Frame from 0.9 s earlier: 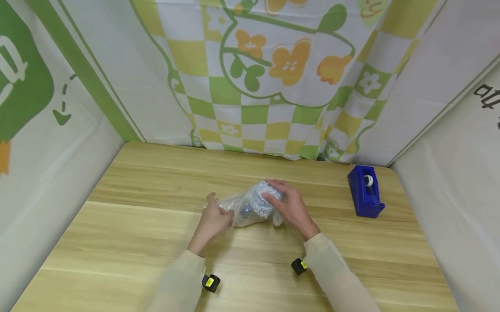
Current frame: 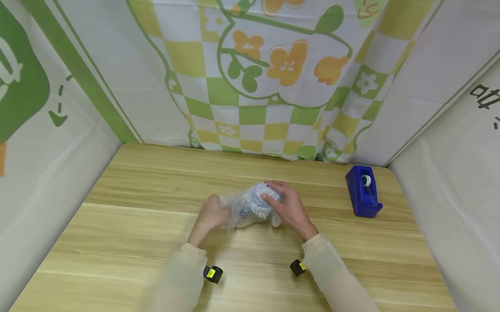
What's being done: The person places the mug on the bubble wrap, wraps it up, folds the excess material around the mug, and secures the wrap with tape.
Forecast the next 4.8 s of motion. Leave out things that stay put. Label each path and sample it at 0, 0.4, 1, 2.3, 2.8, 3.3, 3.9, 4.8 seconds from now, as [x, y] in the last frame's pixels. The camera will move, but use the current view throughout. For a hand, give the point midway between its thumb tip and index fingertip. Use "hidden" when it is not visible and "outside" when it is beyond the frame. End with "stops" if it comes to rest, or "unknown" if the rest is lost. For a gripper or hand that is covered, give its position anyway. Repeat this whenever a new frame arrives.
mug in bubble wrap: [252, 206] [252, 205] [254, 202] [262, 209] stops
left hand: [219, 206] [223, 192] [234, 192] [250, 188] [255, 192] [256, 194] stops
right hand: [257, 187] [257, 187] [257, 187] [258, 194] [259, 193] [264, 196] stops

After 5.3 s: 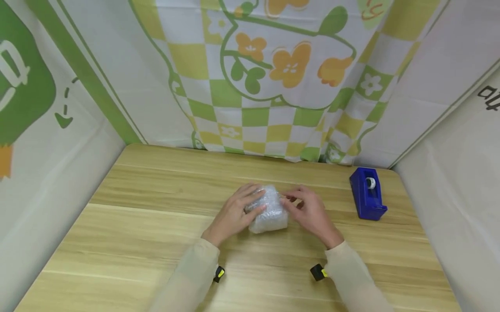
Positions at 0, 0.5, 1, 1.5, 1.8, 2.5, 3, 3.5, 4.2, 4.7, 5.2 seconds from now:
strip of clear tape: hidden hidden hidden hidden hidden hidden [389, 223] [385, 223] [385, 224] [385, 222] [372, 222]
right hand: [275, 196] [367, 198] [367, 202] [368, 201] [371, 200] [391, 212] [380, 219] [370, 213] [364, 207] [364, 208] [352, 209]

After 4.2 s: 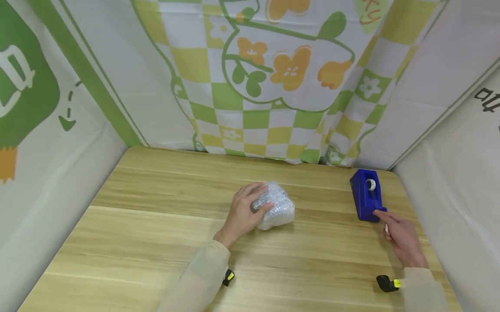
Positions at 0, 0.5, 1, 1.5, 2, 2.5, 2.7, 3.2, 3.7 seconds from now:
strip of clear tape: [385, 224] [385, 223] [372, 223] [306, 202] [275, 190] [272, 192] hidden hidden hidden
right hand: [365, 209] [364, 209] [352, 211] [297, 200] [267, 188] [265, 191] [266, 189] [271, 191] [268, 186]

